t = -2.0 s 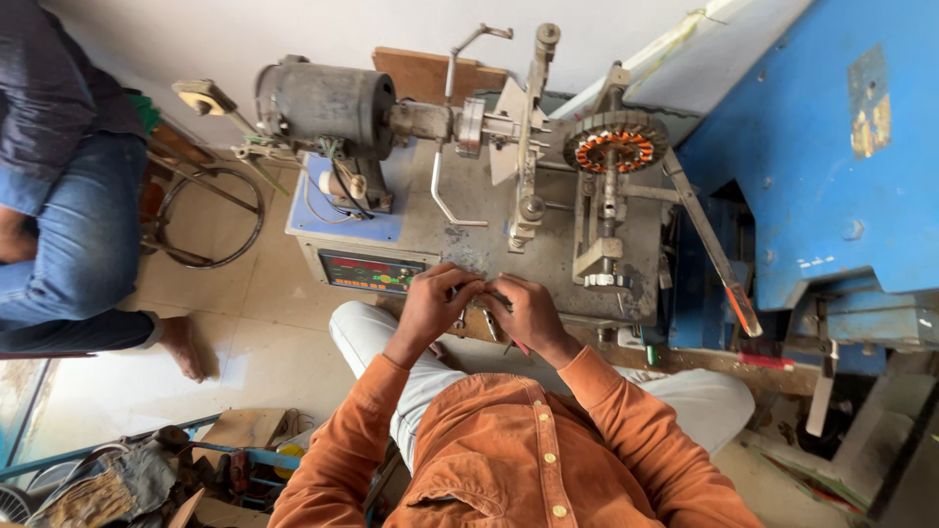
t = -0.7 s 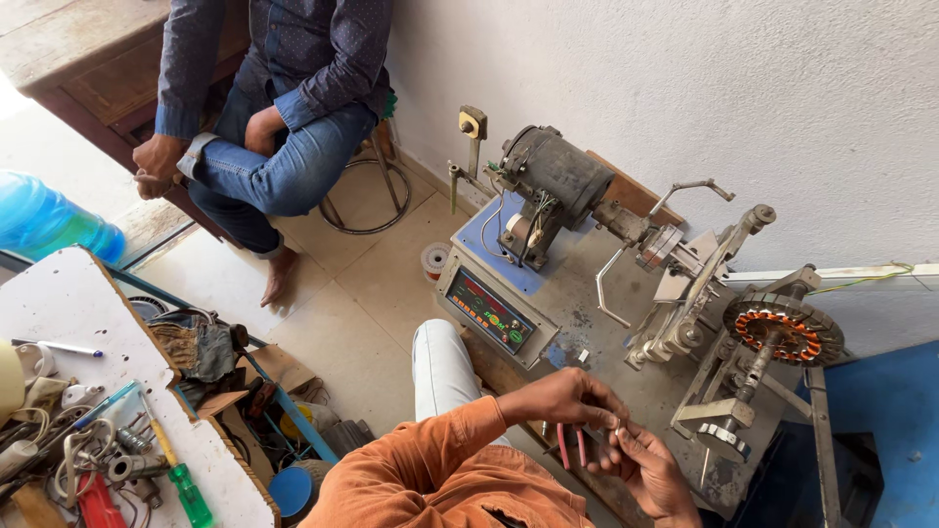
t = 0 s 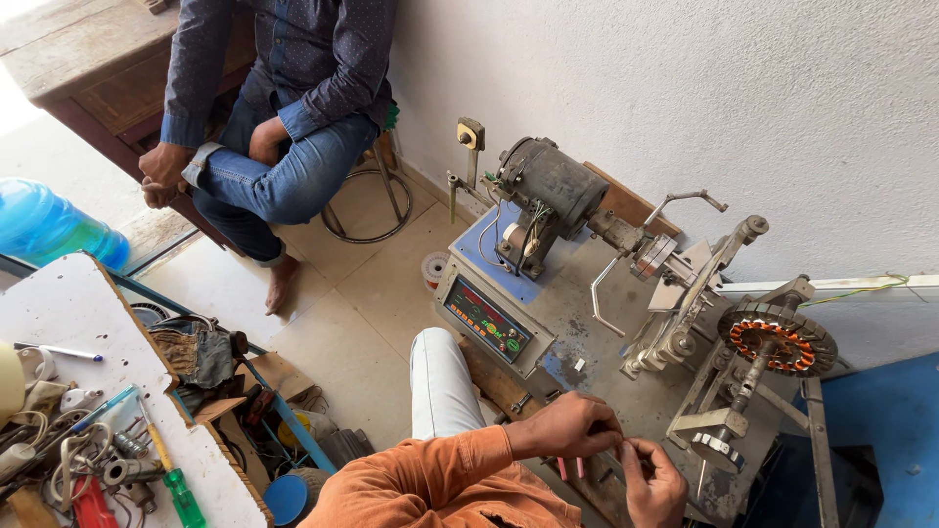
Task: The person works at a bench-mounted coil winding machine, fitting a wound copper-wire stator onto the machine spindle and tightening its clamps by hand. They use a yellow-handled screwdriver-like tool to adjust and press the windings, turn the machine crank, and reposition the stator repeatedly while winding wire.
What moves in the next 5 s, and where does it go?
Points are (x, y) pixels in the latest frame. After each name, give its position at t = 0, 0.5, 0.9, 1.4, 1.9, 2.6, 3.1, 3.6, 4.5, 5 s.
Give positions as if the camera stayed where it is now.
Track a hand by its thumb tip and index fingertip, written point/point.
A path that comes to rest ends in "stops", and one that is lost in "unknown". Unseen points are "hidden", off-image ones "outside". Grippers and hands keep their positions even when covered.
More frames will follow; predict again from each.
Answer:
copper-wound round stator: (776, 339) (776, 339) (776, 339) (776, 339) (776, 339) (759, 338) (756, 341) (757, 345) (769, 349) (767, 346)
yellow-handled screwdriver: hidden hidden hidden (690, 440) (690, 440) (689, 453) (859, 396) (830, 384) (782, 401) (789, 401)
left hand: (613, 441)/(613, 433) (617, 445)/(616, 439) (612, 434)/(615, 434) (594, 421)/(592, 414) (583, 410)/(581, 407) (756, 334)/(786, 306) (753, 336)/(775, 317) (746, 339)/(769, 324) (760, 353)/(781, 336) (762, 347)/(786, 326)
right hand: (621, 428)/(620, 426) (624, 432)/(620, 427) (621, 428)/(633, 413) (598, 423)/(605, 415) (602, 424)/(614, 413) (678, 459)/(693, 459) (830, 380)/(848, 381) (800, 363)/(814, 370) (772, 380)/(788, 388) (778, 373)/(793, 385)

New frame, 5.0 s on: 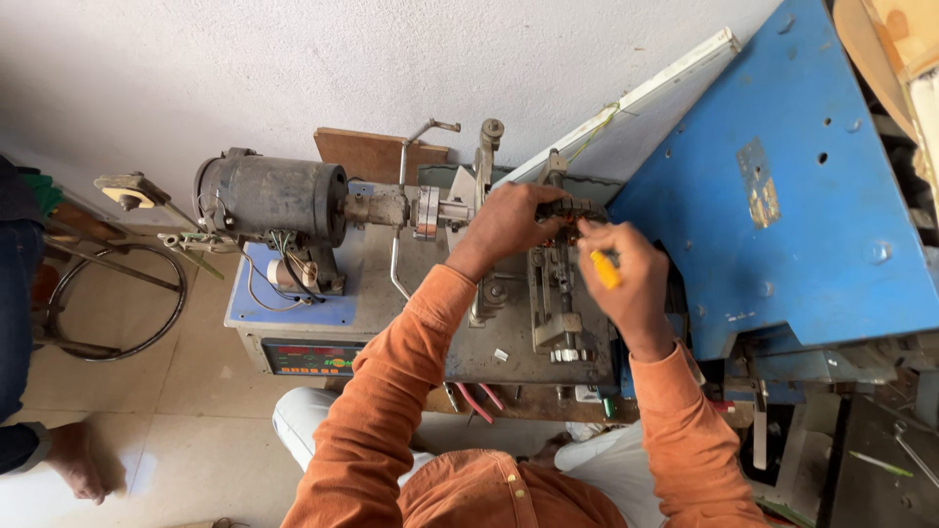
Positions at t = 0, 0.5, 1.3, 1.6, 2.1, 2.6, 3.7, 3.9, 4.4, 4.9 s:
yellow-handled screwdriver: (599, 260) hidden hidden hidden hidden hidden (555, 307) stops
small white insulation paper piece: (500, 355) (500, 355) hidden hidden (607, 290) (582, 223) (570, 222) (570, 222) (567, 220) hidden
right hand: (580, 240)/(595, 243) (574, 349)/(575, 325) (499, 393)/(489, 380) (587, 398)/(588, 393) (606, 296)/(610, 280) (583, 224)/(585, 216) (574, 225)/(581, 230) (578, 224)/(581, 226) stops

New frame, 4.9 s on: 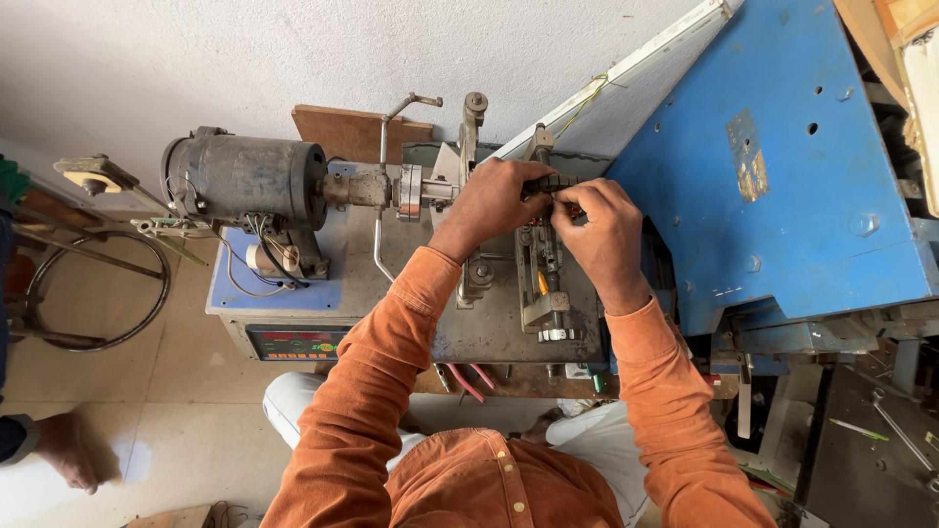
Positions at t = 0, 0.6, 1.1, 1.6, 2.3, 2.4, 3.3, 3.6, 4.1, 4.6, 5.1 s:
yellow-handled screwdriver: (544, 286) (544, 286) (544, 286) (544, 286) hidden hidden hidden hidden (573, 290) (600, 177) (595, 176)
small white insulation paper piece: hidden hidden hidden hidden (555, 196) (555, 196) (561, 288) (563, 310) stops
left hand: (543, 197)/(552, 173) (550, 198)/(557, 175) (548, 196)/(559, 174) (545, 192)/(556, 173) (537, 202)/(533, 174) (537, 201)/(532, 175) (533, 194)/(538, 168) stops
right hand: (559, 202)/(565, 197) (567, 201)/(572, 198) (564, 202)/(569, 197) (562, 205)/(562, 196) (547, 204)/(561, 169) (548, 202)/(561, 169) (582, 257)/(582, 253) (555, 296)/(556, 290) (567, 305)/(571, 306) (580, 180)/(590, 177) (565, 178)/(578, 176)

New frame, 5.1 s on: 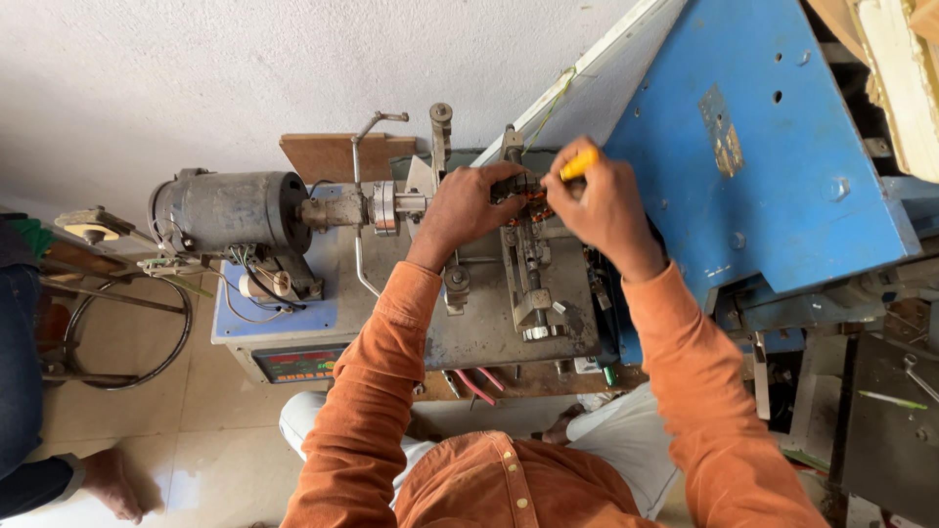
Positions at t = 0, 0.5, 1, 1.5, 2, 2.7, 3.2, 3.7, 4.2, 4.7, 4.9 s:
yellow-handled screwdriver: (569, 170) (572, 181) (575, 187) (565, 205) (588, 204) (610, 207) (571, 289) stops
small white insulation paper piece: (559, 308) (559, 308) (559, 308) (559, 308) (559, 308) (559, 308) (559, 308) (559, 308) (557, 309) (589, 251) (583, 221)
right hand: (544, 175)/(556, 172) (549, 183)/(564, 183) (552, 192)/(564, 192) (549, 203)/(562, 198) (564, 205)/(579, 208) (586, 205)/(597, 206) (559, 297)/(573, 284) (559, 299)/(572, 282) (553, 307)/(559, 299) (590, 255)/(590, 243) (580, 220)/(584, 216)

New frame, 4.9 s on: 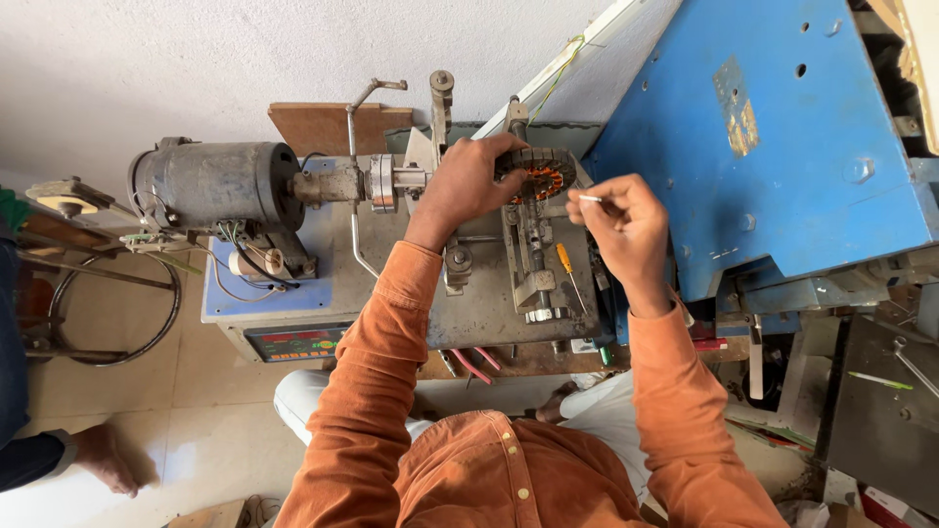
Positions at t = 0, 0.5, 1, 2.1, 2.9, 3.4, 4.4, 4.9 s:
small white insulation paper piece: (590, 199) (549, 170) (549, 172) (537, 172) (533, 172) (531, 172) hidden hidden
right hand: (584, 198)/(587, 194) (558, 172)/(558, 169) (556, 173)/(564, 174) (544, 176)/(547, 170) (536, 181)/(541, 180) (584, 163)/(589, 139) (524, 187)/(523, 173) (530, 187)/(528, 171)

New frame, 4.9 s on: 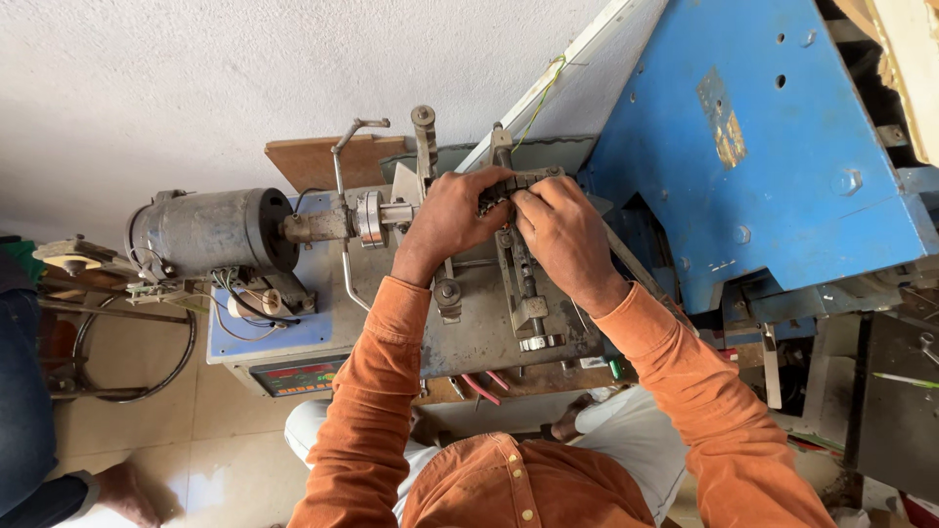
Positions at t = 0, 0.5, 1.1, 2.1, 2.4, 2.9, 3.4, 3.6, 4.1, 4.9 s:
right hand: (522, 210)/(518, 195) (518, 205)/(517, 192) (523, 203)/(537, 167) (522, 200)/(534, 173) (521, 198)/(532, 169) (521, 202)/(533, 172) (522, 197)/(534, 176) (524, 196)/(537, 176) (523, 199)/(534, 168) (581, 237)/(585, 237)

